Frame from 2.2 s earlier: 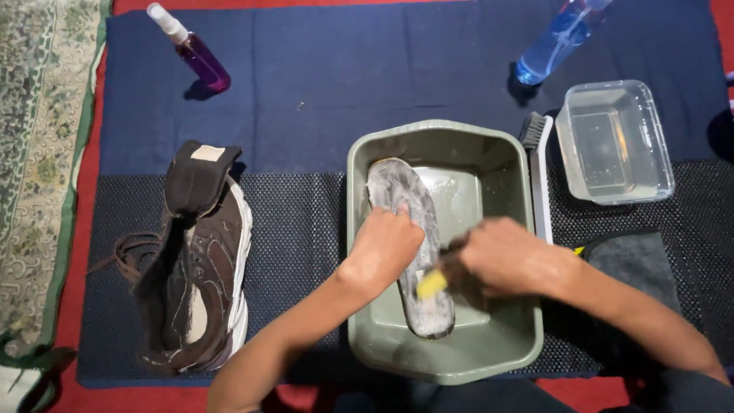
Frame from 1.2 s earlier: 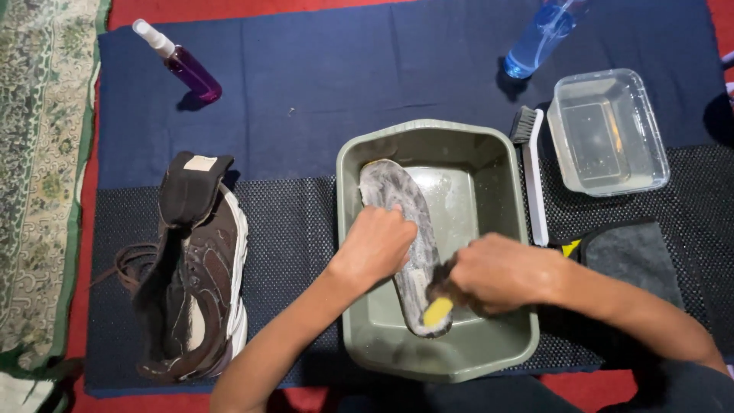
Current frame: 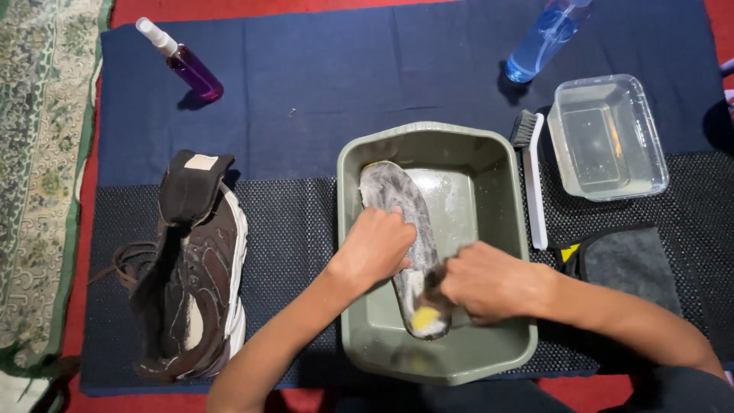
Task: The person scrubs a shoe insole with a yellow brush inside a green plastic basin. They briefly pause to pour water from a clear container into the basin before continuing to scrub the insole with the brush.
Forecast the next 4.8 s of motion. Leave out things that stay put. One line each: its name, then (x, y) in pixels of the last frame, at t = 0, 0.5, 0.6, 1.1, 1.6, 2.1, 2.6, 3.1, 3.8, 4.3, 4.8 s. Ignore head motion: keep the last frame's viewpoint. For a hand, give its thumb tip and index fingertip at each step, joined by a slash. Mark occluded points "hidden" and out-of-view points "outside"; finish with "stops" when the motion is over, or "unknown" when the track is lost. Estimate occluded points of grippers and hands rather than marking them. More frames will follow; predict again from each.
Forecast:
yellow scrub brush: (435, 306) (431, 311) (446, 305) (441, 306) (442, 318) (434, 308) (427, 293) (427, 285) (439, 309) stops
right hand: (463, 296)/(463, 295) (462, 300)/(460, 298) (472, 302)/(469, 302) (472, 302)/(465, 296) (476, 306)/(467, 304) (464, 291)/(466, 294) (461, 292)/(453, 290) (451, 285)/(444, 285) (451, 300)/(442, 306) (460, 296)/(462, 303) (463, 289)/(463, 294)

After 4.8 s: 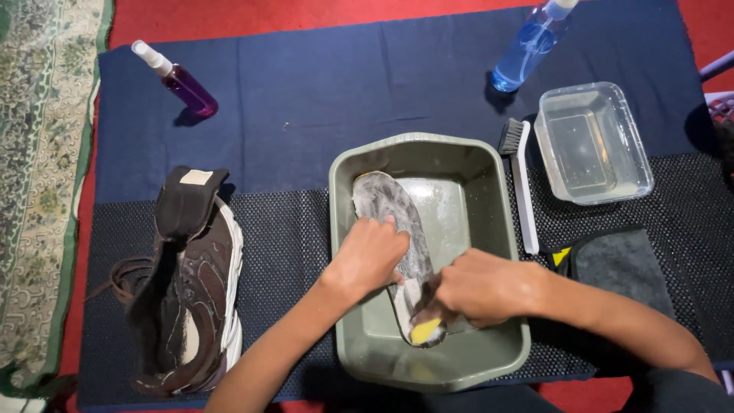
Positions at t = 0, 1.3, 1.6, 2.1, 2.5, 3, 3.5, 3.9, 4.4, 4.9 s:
yellow scrub brush: (434, 321) (422, 296) (424, 309) (427, 294) (439, 288) (437, 256) (404, 190) (370, 202) (410, 249) (407, 274)
left hand: (396, 286)/(397, 243) (396, 286)/(397, 244) (395, 286)/(396, 246) (395, 286)/(396, 245) (395, 283)/(397, 245) (393, 285)/(397, 247) (399, 265)/(401, 249) (398, 266)/(400, 264) (368, 272)/(377, 271) (379, 240)/(385, 247)
right hand: (455, 296)/(456, 302) (451, 293)/(456, 291) (449, 298)/(454, 305) (458, 290)/(461, 288) (455, 288)/(466, 283) (472, 253)/(474, 251) (432, 208)/(431, 197) (385, 210)/(361, 198) (432, 259)/(415, 259) (442, 291)/(431, 284)

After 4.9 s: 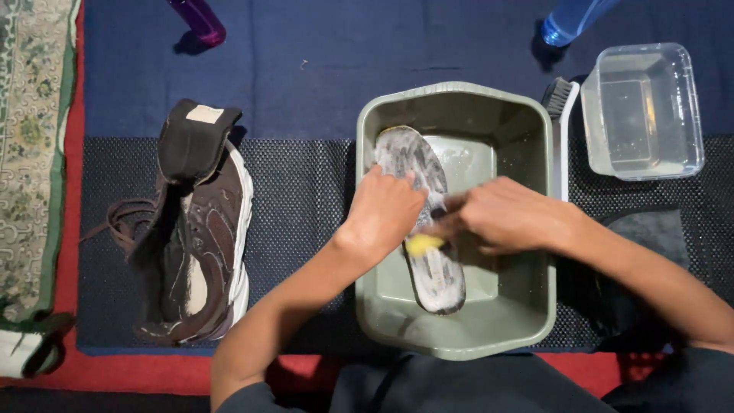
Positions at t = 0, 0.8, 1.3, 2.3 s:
yellow scrub brush: (435, 237) (464, 265) (455, 205) (409, 153)
left hand: (403, 199)/(409, 208) (415, 259)/(419, 196) (417, 248)/(416, 219) (418, 235)/(418, 251)
right hand: (472, 258)/(459, 250) (506, 264)/(496, 265) (500, 197)/(501, 191) (441, 163)/(426, 157)

